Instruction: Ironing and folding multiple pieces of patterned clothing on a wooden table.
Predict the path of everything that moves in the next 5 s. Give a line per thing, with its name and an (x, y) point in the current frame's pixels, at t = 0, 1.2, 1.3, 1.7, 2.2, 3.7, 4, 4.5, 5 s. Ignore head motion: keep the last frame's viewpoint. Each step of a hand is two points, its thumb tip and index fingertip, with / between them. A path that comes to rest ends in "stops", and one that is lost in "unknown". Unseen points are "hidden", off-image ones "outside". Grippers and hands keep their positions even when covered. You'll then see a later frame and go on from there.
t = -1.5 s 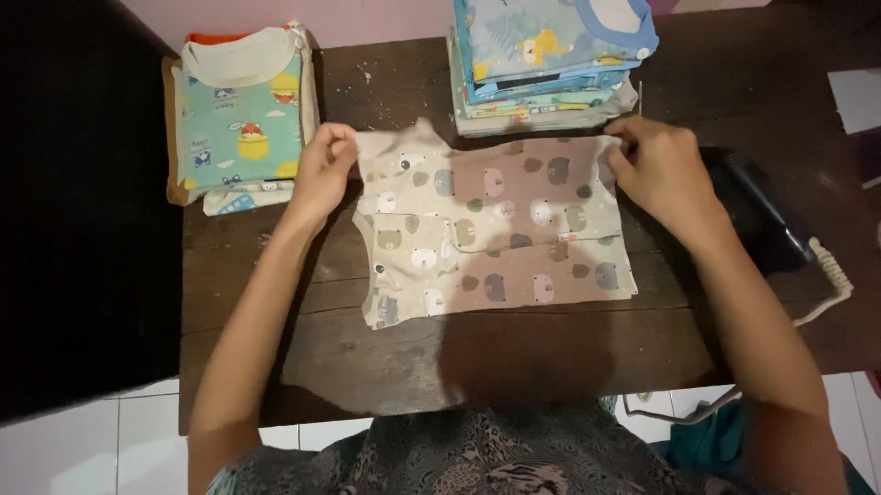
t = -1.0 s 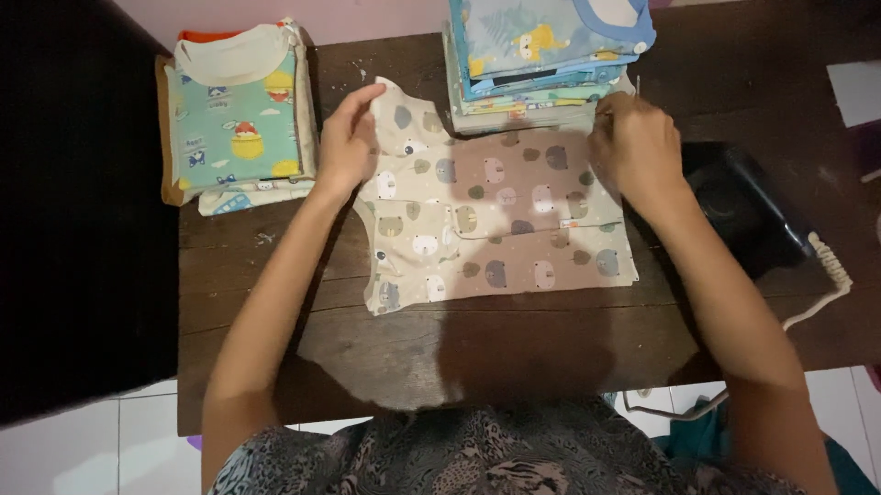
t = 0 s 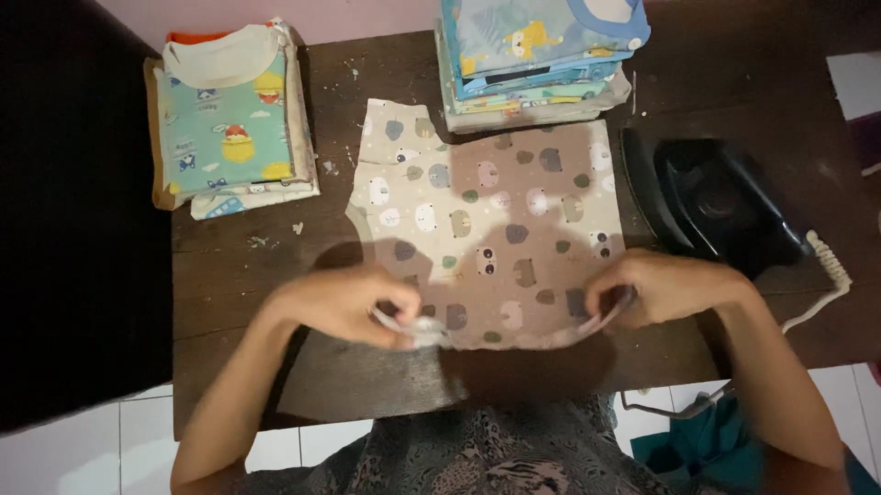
beige bear-print baby shirt: (485, 231) (484, 250) stops
black corded clothes iron: (710, 203) (633, 194) (586, 214) (517, 180) (557, 198) (581, 167) (546, 180) (417, 193) (523, 186)
left hand: (406, 341)/(384, 327) (420, 248)/(387, 179) (421, 246)/(380, 175) (419, 250)/(374, 177) (420, 248)/(368, 173) (418, 251)/(354, 172) (376, 210)/(341, 172) (358, 205)/(340, 189) (360, 207)/(358, 192)
right hand: (614, 333)/(595, 325) (679, 168)/(725, 196) (605, 189)/(659, 197) (512, 140)/(555, 145) (559, 178)/(597, 165) (581, 123)/(629, 136) (531, 151)/(577, 140) (389, 174)/(451, 162) (509, 153)/(564, 155)

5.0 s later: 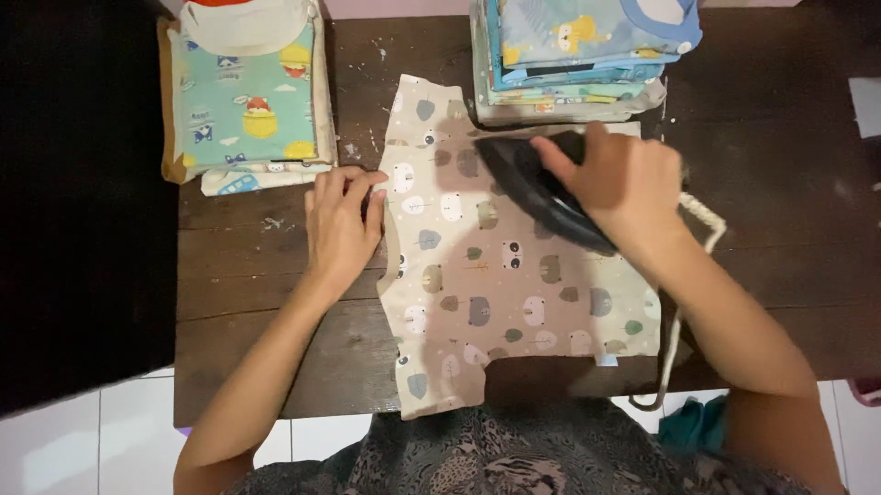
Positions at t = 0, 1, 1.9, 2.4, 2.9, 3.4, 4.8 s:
black corded clothes iron: (567, 186) (618, 180) (519, 188) (503, 210) (543, 272) (551, 183) (616, 284)
left hand: (379, 195)/(378, 180) (378, 205)/(392, 182) (379, 197)/(376, 168) (378, 198)/(377, 168) (381, 196)/(375, 164) (416, 217)/(378, 162) (421, 220)/(378, 162)
right hand: (540, 151)/(594, 157) (600, 152)/(648, 149) (484, 154)/(534, 148) (461, 178)/(502, 175) (511, 293)/(571, 274) (523, 152)/(576, 149) (597, 296)/(629, 272)

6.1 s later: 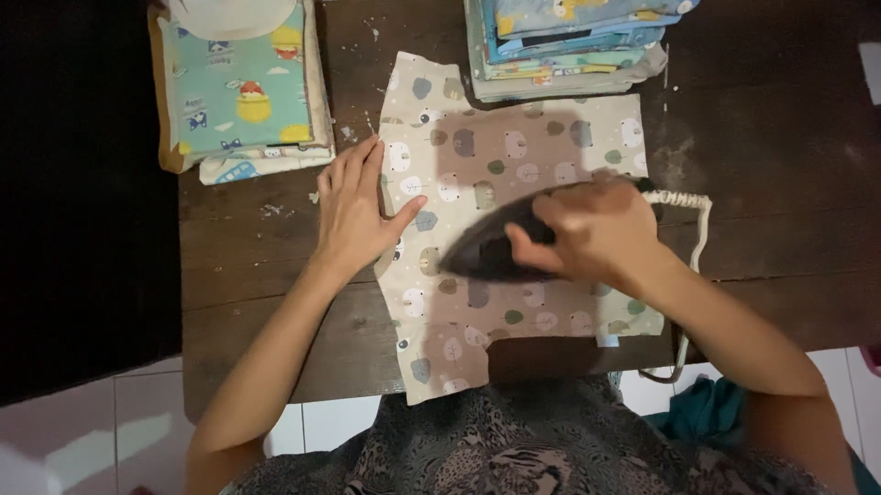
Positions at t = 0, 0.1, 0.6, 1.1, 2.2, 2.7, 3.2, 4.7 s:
black corded clothes iron: (540, 237) (543, 250) (527, 249) (500, 261) (572, 257) (616, 237) (648, 278) (510, 178)
right hand: (512, 236)/(558, 232) (516, 256)/(562, 245) (493, 255)/(539, 237) (463, 280)/(515, 256) (548, 268)/(585, 247) (606, 232)/(656, 225) (631, 300)/(665, 279) (471, 137)/(524, 156)

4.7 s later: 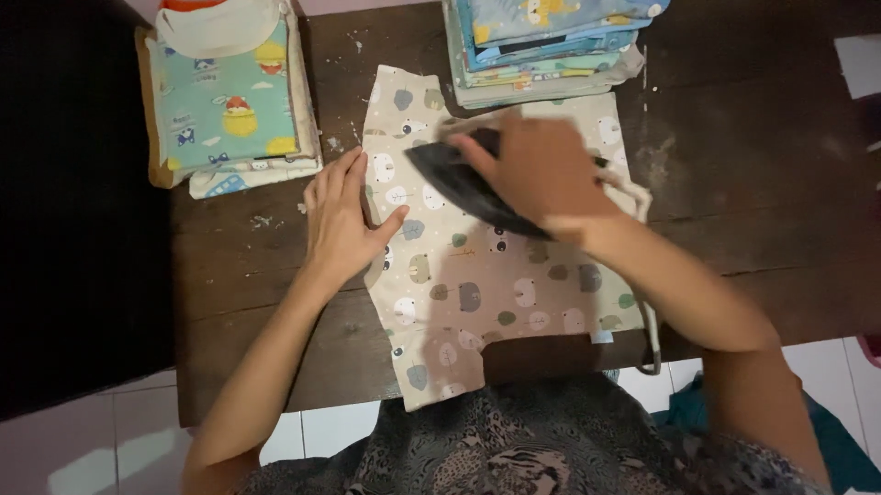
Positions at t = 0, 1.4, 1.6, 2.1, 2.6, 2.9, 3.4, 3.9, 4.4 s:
black corded clothes iron: (497, 182) (495, 205) (462, 186) (470, 178) (540, 189) (592, 184) (623, 194) (596, 151) (570, 207)
left hand: (403, 213)/(358, 154) (383, 199)/(355, 168) (383, 199)/(353, 166) (384, 199)/(362, 162) (380, 198)/(375, 161) (380, 200)/(374, 161) (378, 200)/(374, 162) stops
right hand: (456, 142)/(510, 159) (456, 178)/(507, 169) (425, 170)/(448, 140) (421, 141)/(481, 142) (513, 151)/(558, 148) (576, 136)/(618, 149) (612, 153)/(661, 156) (579, 106)/(624, 116) (552, 213)/(586, 183)

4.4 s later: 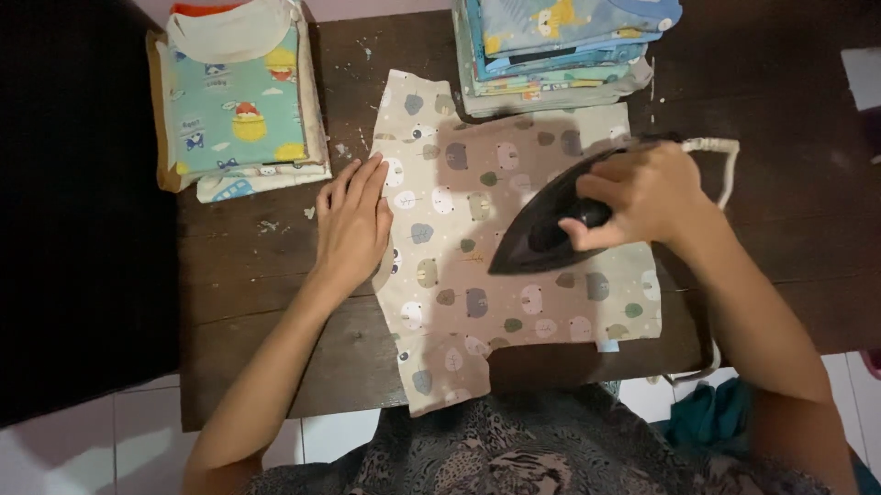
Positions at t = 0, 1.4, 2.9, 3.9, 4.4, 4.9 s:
black corded clothes iron: (578, 213) (532, 243) (513, 219) (547, 165) (577, 234) (620, 280)
left hand: (382, 205)/(381, 166) (384, 203)/(387, 169) (383, 203)/(377, 169) (439, 254)/(418, 200) stops
right hand: (561, 219)/(595, 190) (500, 238)/(542, 219) (483, 204)/(530, 196) (520, 134)/(570, 133) (557, 241)/(604, 215) (599, 307)/(641, 278)

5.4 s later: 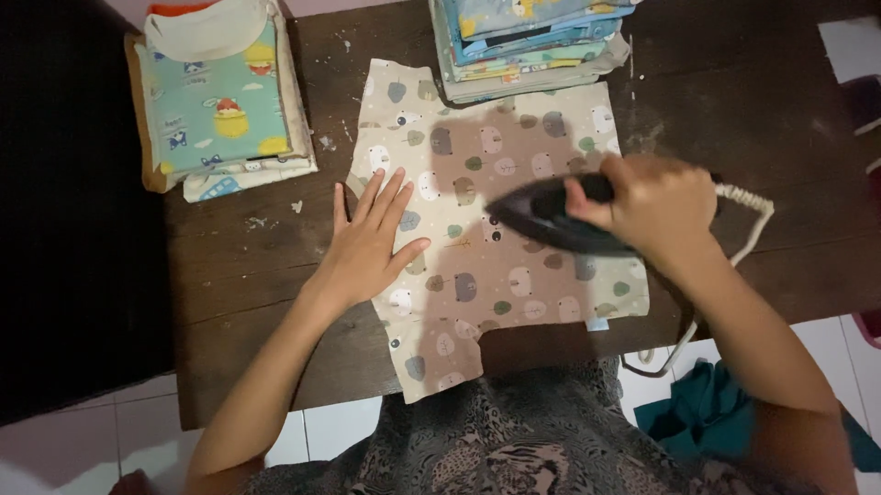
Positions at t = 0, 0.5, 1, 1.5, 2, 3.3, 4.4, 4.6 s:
black corded clothes iron: (589, 213) (611, 243) (590, 164) (550, 203) (575, 251) (487, 274) (587, 243) (610, 239)
left hand: (425, 242)/(406, 183) (423, 243)/(405, 185) (423, 242)/(406, 183) (423, 243)/(404, 184) (423, 240)/(403, 183) (412, 230)/(400, 183) stops
right hand: (565, 200)/(608, 181) (595, 265)/(628, 234) (568, 130)/(612, 130) (525, 186)/(566, 177) (554, 271)/(586, 242) (459, 305)/(503, 267) (568, 254)/(617, 234) (588, 237)/(634, 215)

